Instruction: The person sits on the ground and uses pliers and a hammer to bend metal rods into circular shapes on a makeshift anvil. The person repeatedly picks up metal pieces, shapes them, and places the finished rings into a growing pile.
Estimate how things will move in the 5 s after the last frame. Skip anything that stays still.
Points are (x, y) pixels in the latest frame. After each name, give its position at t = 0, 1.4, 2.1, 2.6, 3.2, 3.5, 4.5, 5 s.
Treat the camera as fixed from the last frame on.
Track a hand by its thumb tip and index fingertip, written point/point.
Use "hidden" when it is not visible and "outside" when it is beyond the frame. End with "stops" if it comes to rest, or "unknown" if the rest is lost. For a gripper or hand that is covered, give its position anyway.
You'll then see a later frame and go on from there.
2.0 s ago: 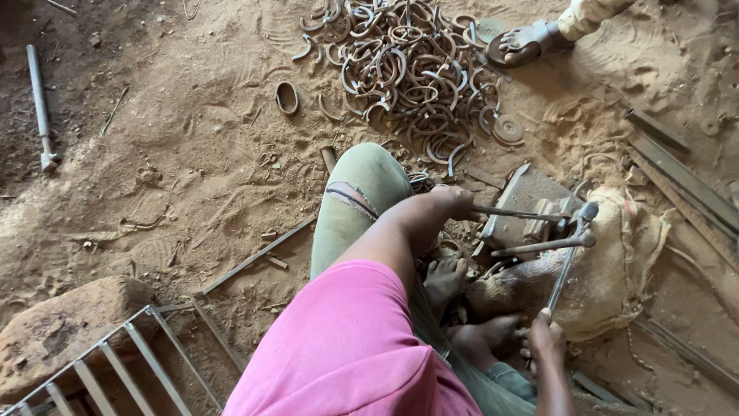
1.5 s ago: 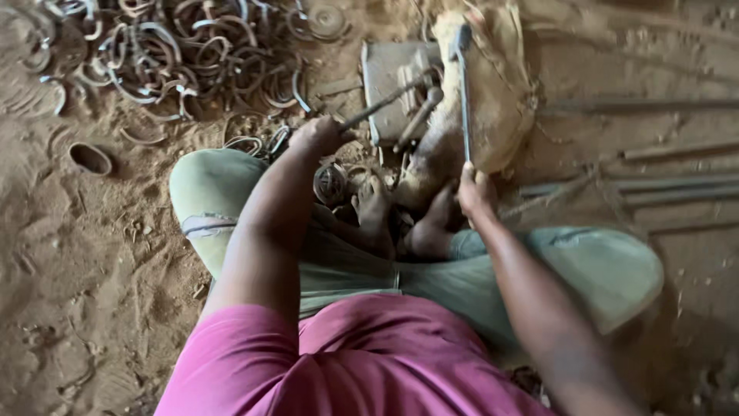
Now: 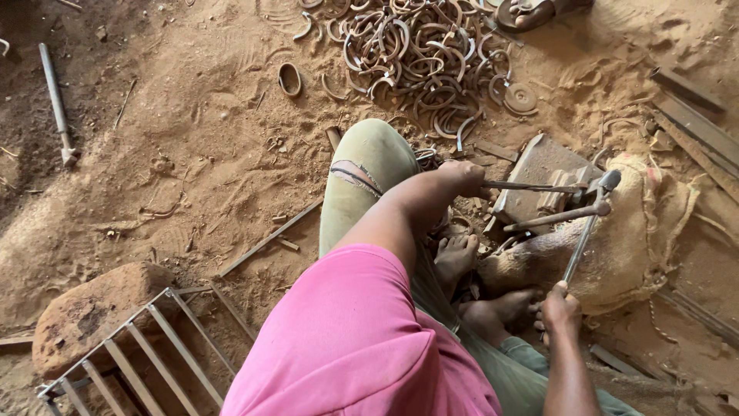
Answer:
long-handled metal hammer: (583, 237) (582, 236) (576, 239) (592, 233) (575, 240) (571, 237) (581, 240) (605, 274)
long metal tongs: (517, 186) (520, 182) (573, 193) (563, 188) (551, 200) (567, 202) (502, 125) (534, 189)
left hand: (496, 201)/(477, 190) (499, 195)/(476, 192) (502, 188)/(471, 179) (494, 185)/(465, 175) (483, 200)/(451, 196) (493, 197)/(456, 194) (492, 165)/(479, 149) (488, 229)/(489, 209)
right hand: (563, 280)/(544, 302) (560, 278)/(547, 288) (552, 285)/(541, 301) (567, 281)/(549, 294) (550, 286)/(538, 299) (545, 282)/(537, 296) (558, 274)/(542, 287) (611, 343)/(613, 356)

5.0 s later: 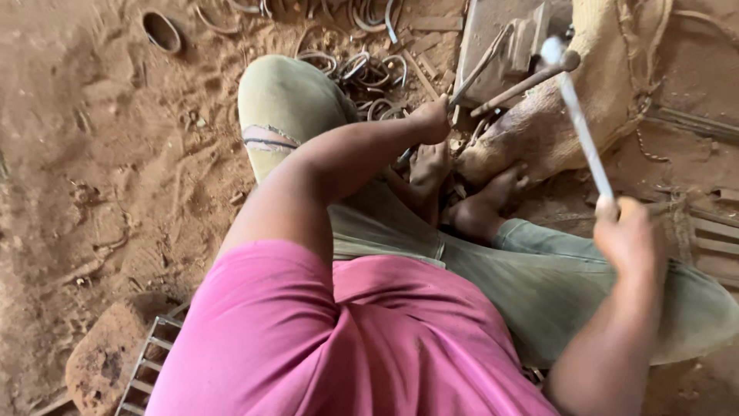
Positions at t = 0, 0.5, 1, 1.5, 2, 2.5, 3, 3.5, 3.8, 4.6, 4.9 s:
long-handled metal hammer: (581, 127) (540, 138) (540, 139) (541, 128) (541, 139) (540, 141) (533, 132) stops
long metal tongs: (476, 72) (419, 86) (419, 86) (419, 86) (419, 86) (419, 86) (419, 86) (419, 86) (419, 86) (419, 86) (411, 79)
open iron ring: hidden hidden hidden hidden hidden hidden hidden (508, 186) (508, 179) (538, 172) (533, 172)
left hand: (451, 120)/(446, 97) (395, 63)/(388, 47) (390, 73)/(379, 64) (462, 54)/(462, 49) (393, 51)/(390, 42) (398, 119)/(392, 112) (439, 108)/(431, 100) (532, 172)/(534, 167) (534, 153)/(526, 166) (473, 153)/(457, 140) (432, 117)/(426, 108)
right hand: (596, 196)/(601, 206) (549, 206)/(574, 211) (547, 203)/(568, 207) (561, 177)/(578, 170) (521, 201)/(537, 197) (513, 206)/(531, 198) (513, 195)/(526, 179) (531, 177)/(532, 181) (503, 198)/(519, 180) (555, 171)/(558, 162) (546, 172)/(548, 168)

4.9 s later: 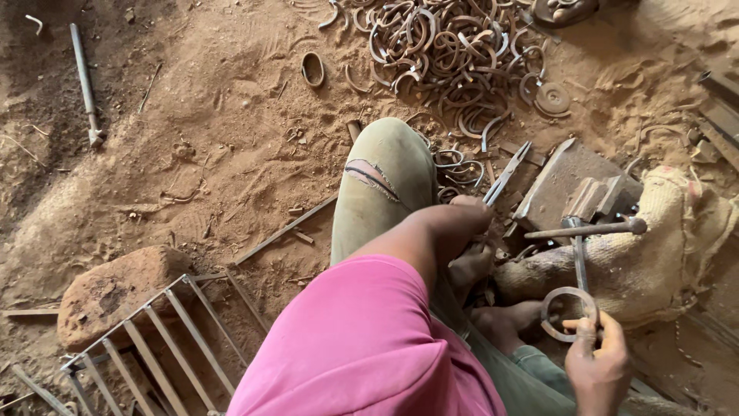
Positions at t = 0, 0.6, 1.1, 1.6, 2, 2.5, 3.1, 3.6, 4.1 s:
long metal tongs: (497, 188) (499, 187) (500, 189) (499, 190) (501, 182) (536, 159) (676, 181) (680, 311) (652, 304)
open iron ring: (569, 314) (562, 318) (559, 319) (557, 321) (556, 319) (563, 321) (665, 344) outside (720, 378)
left hand: (488, 227)/(485, 217) (477, 225)/(480, 216) (477, 227)/(479, 214) (476, 233)/(478, 221) (501, 208)/(490, 209) (534, 190)/(525, 184) (593, 196)/(607, 172) (599, 287)/(654, 277) (570, 290)/(621, 284)
right hand: (583, 319)/(585, 317) (571, 319)/(579, 309) (564, 320)/(572, 310) (563, 320)/(571, 311) (562, 319)/(570, 309) (576, 322)/(583, 311) (693, 369)/(685, 361) outside (735, 407)/(736, 399)

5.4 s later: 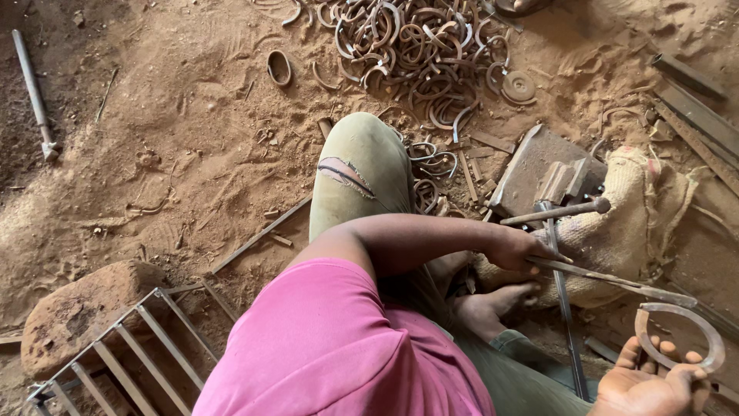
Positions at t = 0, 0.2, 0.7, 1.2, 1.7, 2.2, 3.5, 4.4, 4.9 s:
long-handled metal hammer: (562, 292) (562, 292) (562, 292) (562, 292) (562, 292) (562, 292) (556, 281) (588, 238) (624, 242)
long metal tongs: (589, 274) (587, 272) (574, 277) (566, 273) (567, 291) (560, 284) (513, 190) (506, 199) (514, 195)
open iron ring: (679, 339) (679, 338) (670, 332) (660, 328) (658, 337) (651, 349) (573, 192) (569, 196) (568, 199)
left hand: (532, 276)/(567, 263) (534, 275)/(568, 263) (528, 278)/(564, 268) (524, 276)/(560, 266) (517, 288)/(550, 289) (508, 278)/(544, 269) (489, 204)/(485, 196) (484, 212)/(492, 203) (498, 203)/(476, 205)
right hand: (695, 368)/(690, 358) (697, 368)/(690, 360) (691, 360)/(685, 352) (686, 352)/(678, 346) (660, 357)/(671, 346) (687, 381)/(674, 365) (556, 337)/(548, 339) (555, 290)/(531, 297) (581, 291)/(559, 292)

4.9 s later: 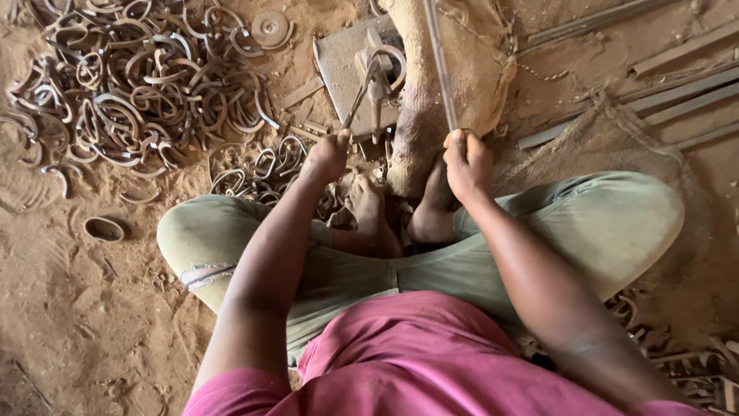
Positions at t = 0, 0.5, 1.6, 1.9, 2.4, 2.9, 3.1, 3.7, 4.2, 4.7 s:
long-handled metal hammer: (441, 67) (415, 90) stops
left hand: (347, 133)/(341, 149) (356, 126)/(349, 148) (355, 126)/(347, 140) (357, 128)/(348, 140) (366, 134)/(357, 162) (355, 124)/(348, 152) (350, 127)/(348, 157) (355, 123)/(346, 153) (352, 127)/(345, 160) (352, 120)/(342, 146)
right hand: (456, 135)/(448, 148) (438, 145)/(443, 157) (440, 145)/(445, 158) (439, 149)/(445, 165) (441, 149)/(447, 163) (445, 147)/(452, 162) stops

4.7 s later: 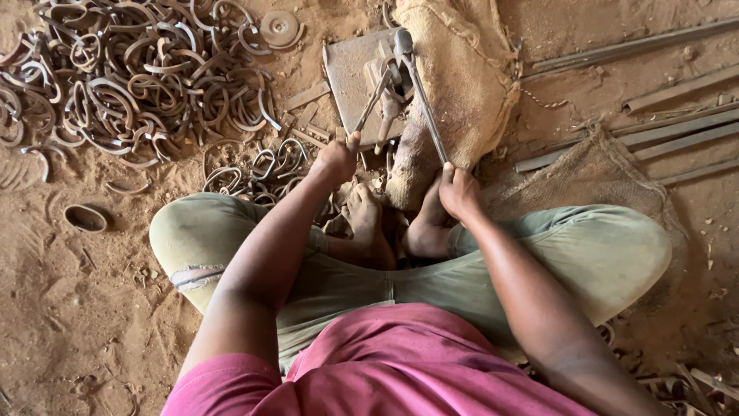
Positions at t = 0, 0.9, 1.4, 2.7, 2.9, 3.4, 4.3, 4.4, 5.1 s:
open iron ring: (396, 77) (394, 81) (395, 78) (393, 76) (393, 75) (393, 73) (393, 73) (393, 73) (387, 63)
left hand: (357, 131)/(343, 155) (345, 120)/(329, 148) (346, 119)/(332, 155) (341, 119)/(320, 138) (342, 120)/(321, 141) (343, 117)/(325, 142) (356, 133)/(344, 161) (355, 131)/(344, 158) (358, 131)/(353, 151)

